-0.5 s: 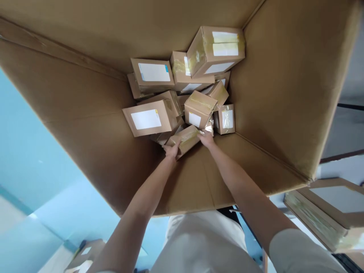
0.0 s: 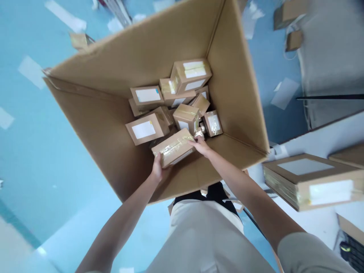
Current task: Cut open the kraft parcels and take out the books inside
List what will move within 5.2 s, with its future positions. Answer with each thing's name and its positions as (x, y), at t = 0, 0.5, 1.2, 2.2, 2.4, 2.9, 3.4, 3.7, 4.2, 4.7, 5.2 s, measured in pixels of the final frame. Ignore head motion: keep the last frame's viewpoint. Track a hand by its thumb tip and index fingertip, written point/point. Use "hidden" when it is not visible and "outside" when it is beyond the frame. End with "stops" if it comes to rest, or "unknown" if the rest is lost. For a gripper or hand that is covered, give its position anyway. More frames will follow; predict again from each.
kraft parcel with shiny yellowish tape: (175, 149) outside (331, 224) (330, 217) stops
kraft parcel with handwriting and white labels: (147, 128) (147, 128) (147, 128) (147, 128) (147, 128) (145, 126) (142, 120) (147, 122) (191, 186) outside (324, 257)
left hand: (160, 151)/(166, 152) outside/(242, 244) (320, 235)/(297, 207) (236, 189)/(230, 174) (152, 145)/(148, 143) (148, 133)/(134, 141) (136, 130)/(124, 129) (145, 130)/(133, 126) (154, 223)/(138, 181) outside (310, 255)/(314, 229)
right hand: (189, 142)/(191, 140) outside (356, 228)/(348, 209) (309, 211)/(300, 192) (193, 148)/(189, 143) (162, 137)/(162, 120) (162, 118)/(163, 111) (161, 127)/(164, 112) (241, 197)/(269, 147) outside (303, 266)/(315, 259)

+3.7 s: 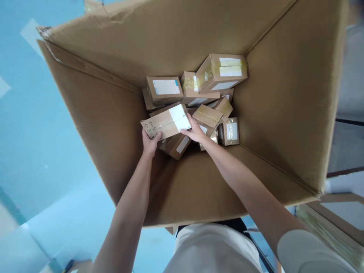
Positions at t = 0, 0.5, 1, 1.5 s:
kraft parcel with handwriting and white labels: (166, 123) hidden outside outside
right hand: (180, 132)/(186, 114) outside outside outside

